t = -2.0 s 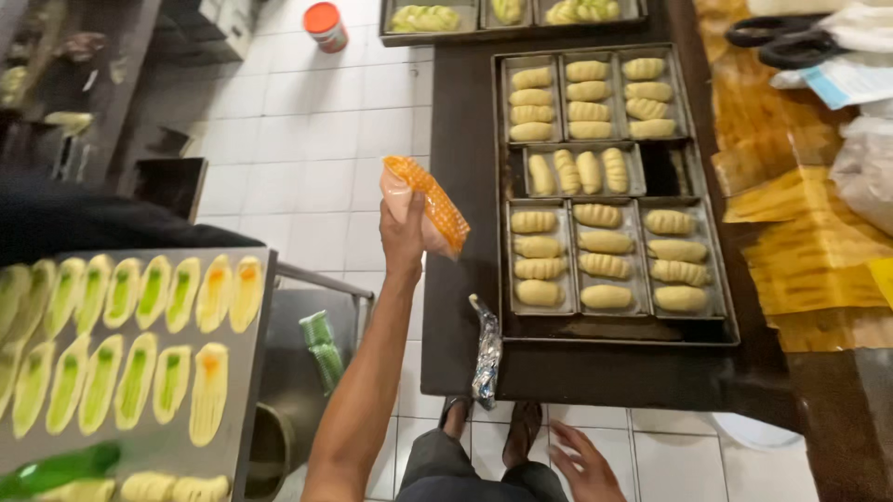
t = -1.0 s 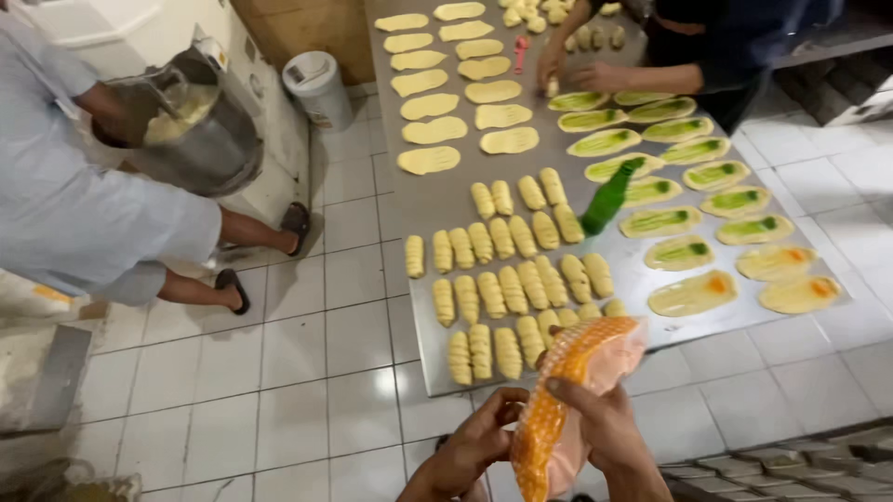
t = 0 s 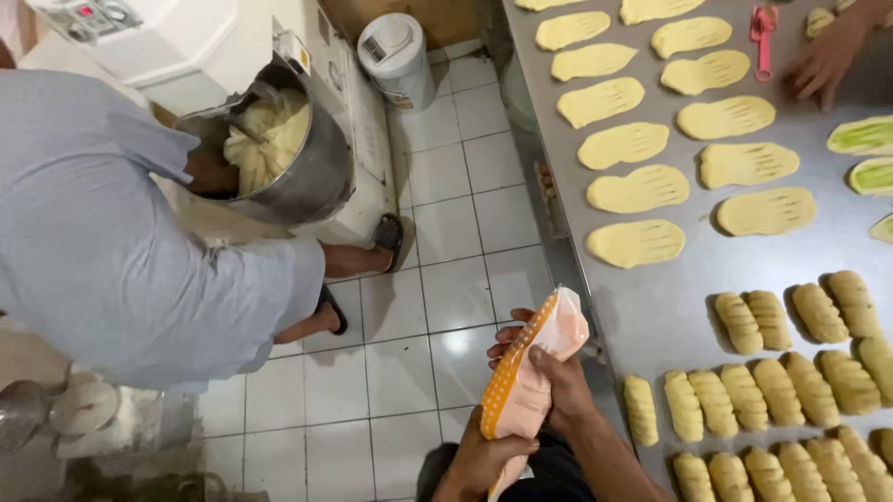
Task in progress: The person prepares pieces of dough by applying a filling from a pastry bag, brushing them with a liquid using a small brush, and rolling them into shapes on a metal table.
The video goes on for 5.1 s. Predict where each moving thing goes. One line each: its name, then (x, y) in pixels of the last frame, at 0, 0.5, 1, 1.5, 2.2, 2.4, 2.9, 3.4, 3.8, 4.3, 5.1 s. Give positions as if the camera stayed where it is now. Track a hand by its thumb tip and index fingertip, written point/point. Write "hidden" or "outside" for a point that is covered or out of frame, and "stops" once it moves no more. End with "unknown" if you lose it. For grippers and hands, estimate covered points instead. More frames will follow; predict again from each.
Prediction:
orange and pink pastry bag: (530, 379) (480, 142) (521, 33) outside outside outside outside outside outside outside outside
left hand: (540, 443)/(534, 410) (481, 193)/(477, 180) (518, 72)/(510, 74) outside outside outside outside outside outside outside/(619, 1) outside
right hand: (531, 352)/(514, 315) (467, 120)/(502, 80) outside outside outside outside outside outside outside outside outside

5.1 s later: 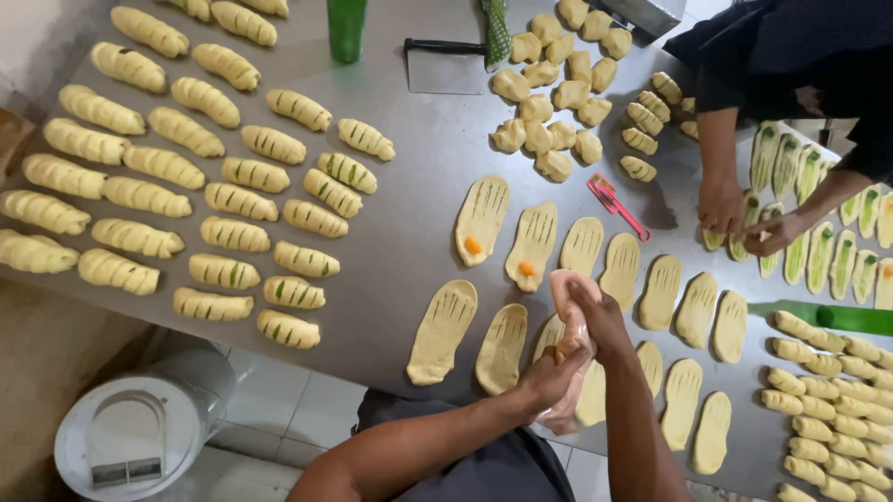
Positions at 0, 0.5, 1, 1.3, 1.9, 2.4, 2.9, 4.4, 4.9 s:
orange and pink pastry bag: (572, 339) (611, 348) (616, 343) (623, 345) (650, 364) (656, 364) (706, 375) (733, 388) (729, 392)
left hand: (586, 349)/(587, 362) (651, 356)/(618, 356) (652, 342)/(618, 345) (654, 354)/(614, 352) (688, 376)/(655, 375) (689, 376)/(658, 375) (746, 396)/(707, 384) (762, 392)/(726, 396) (771, 391)/(718, 400)
right hand: (571, 284)/(574, 294) (610, 291)/(615, 304) (603, 283)/(611, 290) (624, 291)/(615, 298) (655, 310)/(646, 314) (648, 310)/(647, 313) (694, 340)/(690, 330) (753, 329)/(729, 342) (734, 336)/(728, 350)

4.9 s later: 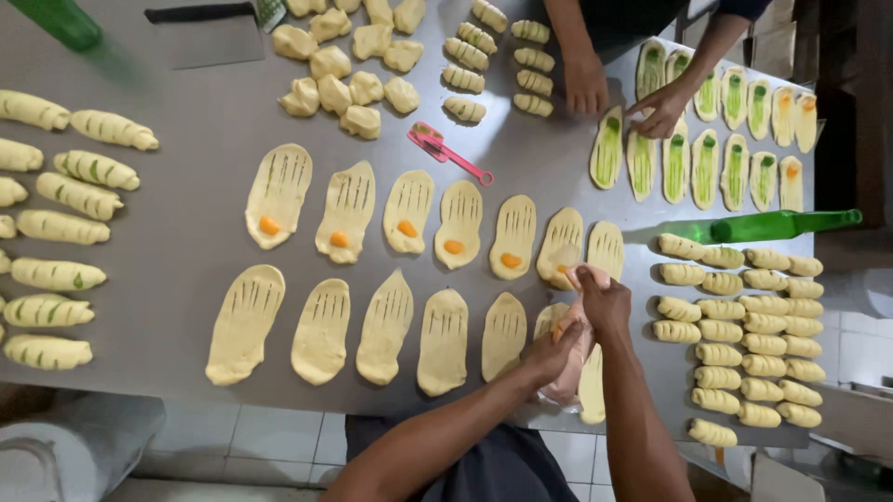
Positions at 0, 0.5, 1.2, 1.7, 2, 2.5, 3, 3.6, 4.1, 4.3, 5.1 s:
orange and pink pastry bag: (573, 332) (598, 333) (622, 337) (657, 353) (664, 354) (657, 347) (659, 352) (636, 367) (331, 433) (248, 451) (238, 450)
left hand: (588, 323)/(565, 343) (618, 330)/(595, 346) (625, 339)/(622, 349) (655, 357)/(647, 374) (671, 364)/(669, 376) (665, 351)/(653, 366) (678, 358)/(661, 372) (667, 396)/(631, 374) (332, 449)/(358, 430) (223, 471)/(273, 452) (215, 466)/(255, 446)
right hand: (577, 270)/(585, 287) (592, 272)/(598, 277) (629, 320)/(621, 295) (654, 332)/(650, 321) (659, 319)/(655, 313) (641, 298)/(648, 311) (640, 308)/(646, 317) (646, 307)/(632, 324) (298, 381)/(325, 382) (209, 397)/(257, 386) (225, 394)/(241, 388)

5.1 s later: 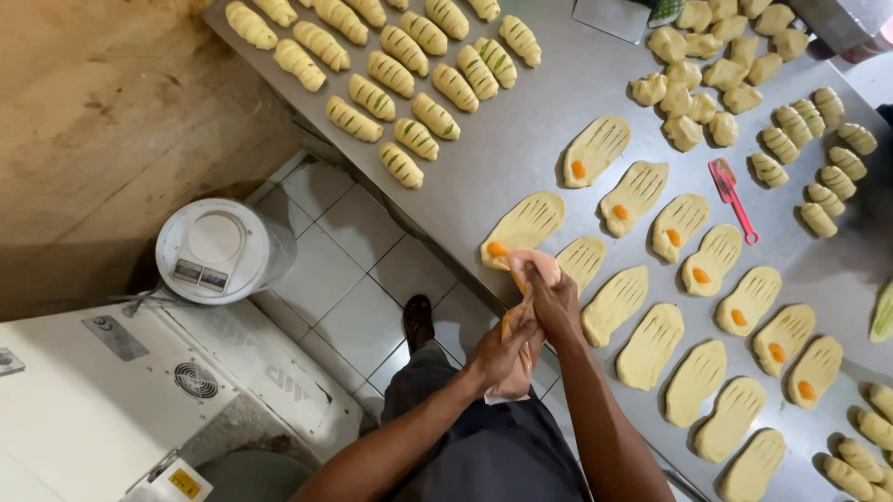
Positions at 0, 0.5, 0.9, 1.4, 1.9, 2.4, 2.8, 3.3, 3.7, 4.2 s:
orange and pink pastry bag: (523, 318) (572, 343) (568, 347) (611, 367) (609, 372) (654, 405) (650, 411) (668, 422) (715, 436) (741, 454)
left hand: (544, 316)/(534, 324) (596, 358)/(587, 356) (594, 361)/(580, 354) (629, 391)/(601, 391) (644, 395)/(614, 388) (664, 431)/(627, 407) (680, 437)/(639, 417) (686, 451)/(646, 424) (735, 489)/(676, 446) (706, 485)/(701, 478)
right hand: (531, 272)/(531, 275) (580, 298)/(584, 314) (578, 304)/(582, 316) (634, 330)/(629, 346) (624, 333)/(625, 342) (682, 370)/(672, 383) (662, 376)/(661, 386) (685, 387)/(687, 382) (737, 419)/(723, 413) (741, 485)/(758, 430)

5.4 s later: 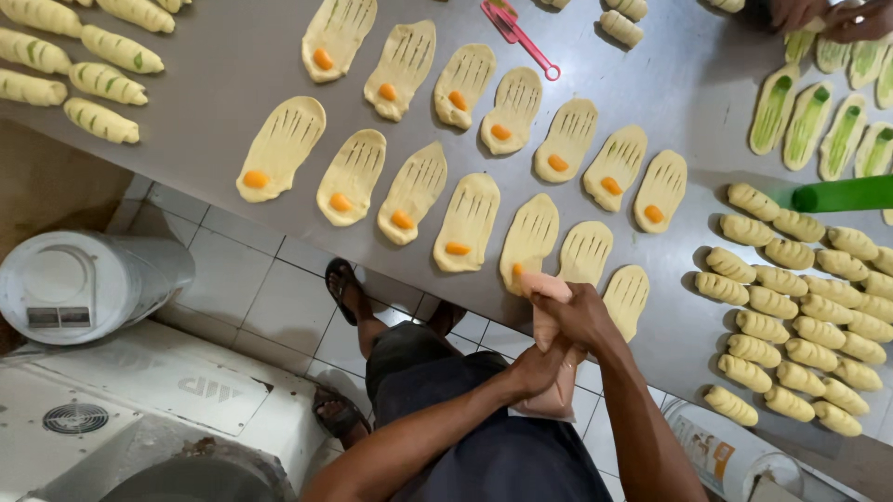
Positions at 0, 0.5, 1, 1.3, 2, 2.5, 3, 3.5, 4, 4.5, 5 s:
orange and pink pastry bag: (548, 340) (557, 338) (599, 348) (599, 352) (644, 374) (640, 382) (658, 384) (524, 260) (196, 13) (226, 52) (221, 76)
left hand: (574, 329)/(583, 358) (588, 340)/(585, 365) (643, 363)/(614, 386) (651, 365)/(616, 387) (703, 402)/(647, 410) (707, 407)/(655, 409) (707, 428)/(660, 394) (504, 306)/(507, 254) (176, 38)/(165, 10) (247, 74)/(179, 24) (540, 256)/(537, 226)
right hand: (535, 302)/(544, 308) (548, 309)/(548, 309) (595, 303)/(595, 324) (594, 313)/(588, 317) (643, 327)/(637, 354) (634, 341)/(632, 353) (668, 362)/(657, 364) (544, 299)/(560, 237) (396, 236)/(406, 192) (574, 304)/(600, 279) (666, 325)/(672, 313)

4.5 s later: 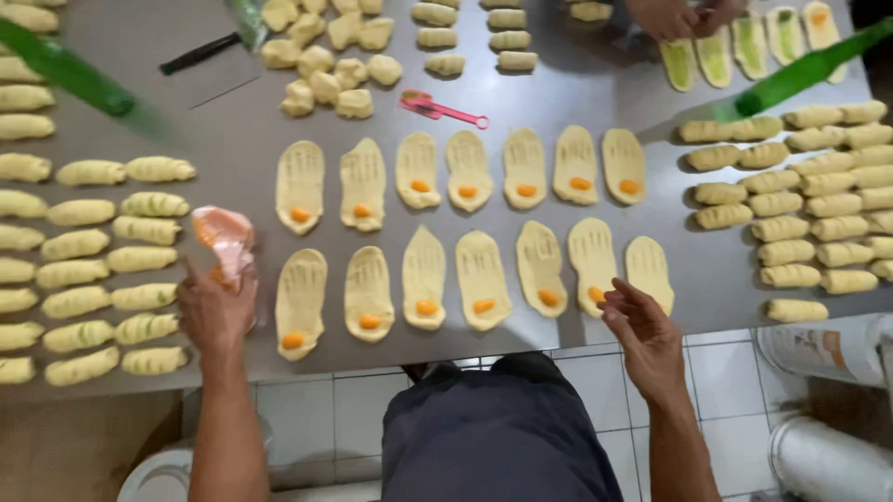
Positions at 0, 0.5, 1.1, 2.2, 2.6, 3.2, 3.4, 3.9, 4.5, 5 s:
orange and pink pastry bag: (227, 254) (232, 274) stops
small pink brush: (442, 110) (442, 110) (430, 115) (331, 192) (332, 190) (331, 128) (326, 187) (325, 313) (333, 247) (386, 187)
left hand: (255, 267)/(189, 259) (557, 287)/(541, 266) (435, 461)/(424, 463) (359, 442)/(361, 446) (356, 445)/(356, 448) (357, 442)/(359, 446) (364, 442)/(365, 445) (354, 439)/(355, 441) (350, 432)/(351, 434) (368, 427)/(368, 432)
right hand: (607, 314)/(616, 281) (696, 284)/(694, 272) (439, 120)/(442, 111) (320, 198)/(328, 196) (318, 192)/(324, 194) (319, 134)/(325, 133) (312, 199)/(320, 194) (312, 319)/(317, 316) (321, 251)/(330, 250) (371, 193)/(385, 192)

